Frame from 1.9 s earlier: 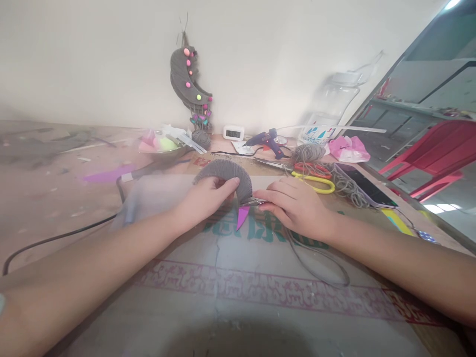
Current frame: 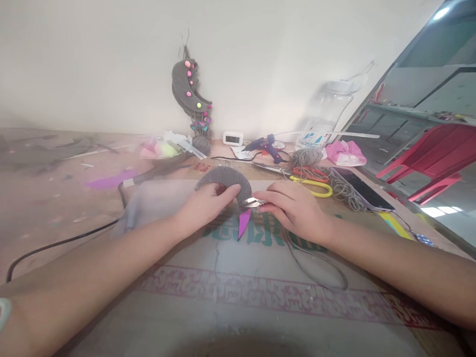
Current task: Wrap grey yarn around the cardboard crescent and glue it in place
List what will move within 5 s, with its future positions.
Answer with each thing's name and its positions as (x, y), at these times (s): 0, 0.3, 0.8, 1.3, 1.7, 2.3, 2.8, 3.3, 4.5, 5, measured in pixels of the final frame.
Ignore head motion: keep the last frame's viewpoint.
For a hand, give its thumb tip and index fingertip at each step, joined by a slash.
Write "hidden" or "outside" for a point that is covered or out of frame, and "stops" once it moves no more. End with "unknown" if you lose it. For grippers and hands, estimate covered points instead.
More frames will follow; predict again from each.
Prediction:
yarn-wrapped purple cardboard crescent: (228, 178) (228, 178) (228, 179) (228, 178) (228, 178) (228, 178) (221, 166) (228, 170) (233, 179) (238, 160)
pink thread snips: (257, 203) (256, 202) (255, 203) (259, 200) (256, 208) (256, 209) (244, 227) (260, 245) stops
loose grey yarn strand: (325, 282) (325, 282) (325, 282) (325, 282) (325, 282) (325, 282) (325, 282) (325, 282) (325, 282) (324, 292)
left hand: (240, 186)/(230, 206) (242, 188)/(230, 207) (242, 187)/(229, 207) (241, 186)/(229, 207) (240, 186)/(229, 206) (240, 187)/(228, 206) (227, 172)/(227, 193) (233, 175)/(228, 196) (234, 198)/(232, 201) unknown
right hand: (261, 208)/(255, 198) (259, 208)/(254, 196) (259, 209)/(253, 199) (263, 205)/(257, 194) (258, 214)/(253, 203) (260, 213)/(253, 202) (252, 240)/(233, 213) (256, 192)/(249, 183) (252, 202)/(251, 208) (263, 185)/(258, 189)

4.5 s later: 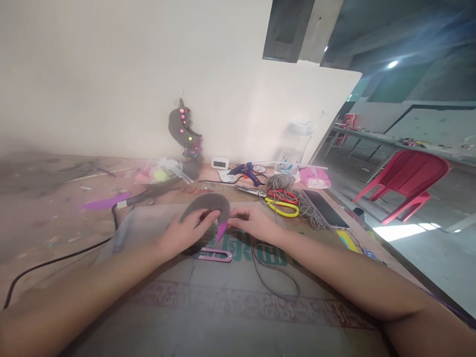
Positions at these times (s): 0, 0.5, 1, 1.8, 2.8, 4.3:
yarn-wrapped purple cardboard crescent: (213, 201) (217, 186) (219, 187) (216, 184) (216, 204) (221, 194)
right hand: (227, 222)/(226, 227) (237, 207)/(234, 210) (241, 202)/(240, 206) (234, 212)/(231, 210) (244, 212)/(244, 216) (241, 199)/(240, 209)

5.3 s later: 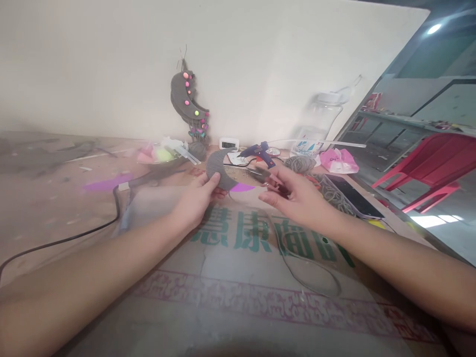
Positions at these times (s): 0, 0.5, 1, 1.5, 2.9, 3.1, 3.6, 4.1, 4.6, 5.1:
yarn-wrapped purple cardboard crescent: (216, 167) (213, 169) (214, 168) (214, 168) (234, 176) (234, 177) (234, 180) (235, 182) (234, 178) (236, 178)
pink thread snips: (269, 181) (285, 190) (273, 194) (281, 202) (259, 191) (259, 194) (255, 196) (255, 196) (258, 195) (257, 200)
loose grey yarn strand: (308, 286) (311, 264) (225, 287) stops
left hand: (224, 174)/(227, 180) (222, 173)/(224, 175) (223, 174)/(224, 175) (225, 174)/(224, 176) (239, 184)/(238, 190) (240, 186)/(239, 192) (241, 187)/(239, 195) (242, 188)/(240, 197) (238, 185)/(240, 192) (238, 190)/(243, 195)
right hand: (261, 193)/(263, 193) (281, 194)/(292, 205) (278, 207)/(267, 193) (240, 259)/(229, 216) (264, 193)/(251, 180) (261, 198)/(252, 186) (258, 201)/(251, 192) (259, 202)/(251, 193) (262, 200)/(253, 191) (260, 204)/(249, 195)

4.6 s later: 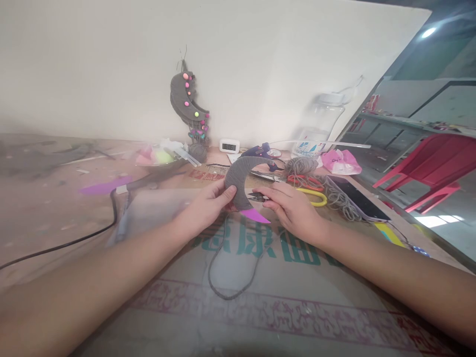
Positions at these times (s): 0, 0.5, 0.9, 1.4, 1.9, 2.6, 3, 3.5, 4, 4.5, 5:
pink thread snips: (261, 197) (260, 203) (260, 203) (262, 199) (260, 202) (251, 212) (251, 213) (253, 212) (254, 211) (262, 180) (256, 192)
left hand: (240, 187)/(242, 194) (240, 193)/(245, 198) (241, 193)/(249, 195) (243, 192)/(248, 197) (241, 188)/(240, 197) (244, 193)/(237, 196) (243, 193)/(237, 198) (244, 194)/(238, 197) (244, 192)/(237, 195) (236, 185)/(234, 180) (241, 184)/(238, 183)
right hand: (265, 202)/(255, 193) (264, 207)/(252, 197) (263, 208)/(252, 199) (267, 204)/(254, 194) (262, 207)/(254, 195) (254, 217)/(252, 208) (254, 217)/(251, 208) (256, 217)/(253, 206) (256, 217)/(253, 205) (268, 186)/(259, 172) (259, 192)/(259, 202)

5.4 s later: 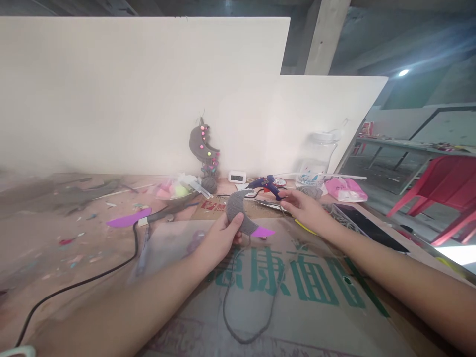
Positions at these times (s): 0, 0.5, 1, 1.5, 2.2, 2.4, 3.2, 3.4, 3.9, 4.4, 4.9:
dark blue hot glue gun: (266, 183) (264, 184) (274, 172) (297, 217) (294, 237) (292, 236) (291, 237) (291, 238) (292, 237) (292, 235) (294, 233)
right hand: (282, 203)/(278, 197) (266, 188)/(268, 184) (268, 180)/(268, 189) (288, 225)/(289, 229) (284, 246)/(285, 248) (284, 245)/(287, 247) (282, 243)/(286, 243) (282, 244)/(290, 246) (282, 243)/(294, 247) (283, 242)/(291, 244) (285, 240)/(292, 242)

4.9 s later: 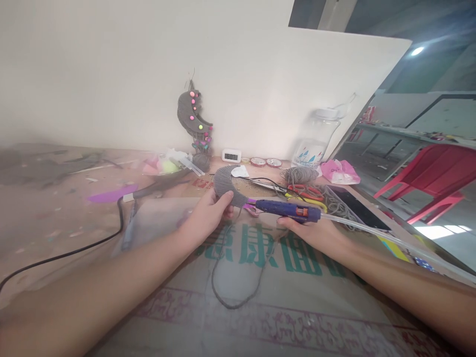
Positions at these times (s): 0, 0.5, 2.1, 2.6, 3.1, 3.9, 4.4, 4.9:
yarn-wrapped purple cardboard crescent: (224, 184) (225, 185) (224, 182) (218, 183) (218, 181) (240, 199) (242, 194) (243, 193)
dark blue hot glue gun: (288, 210) (288, 208) hidden (255, 162) stops
loose grey yarn strand: (232, 305) (232, 305) (232, 305) (232, 305) (246, 294) (257, 278) (284, 229) (281, 217)
left hand: (236, 192)/(232, 198) (236, 192)/(231, 201) (234, 189)/(229, 200) (235, 190)/(233, 197) (237, 191)/(232, 196) (254, 220)/(249, 207) stops

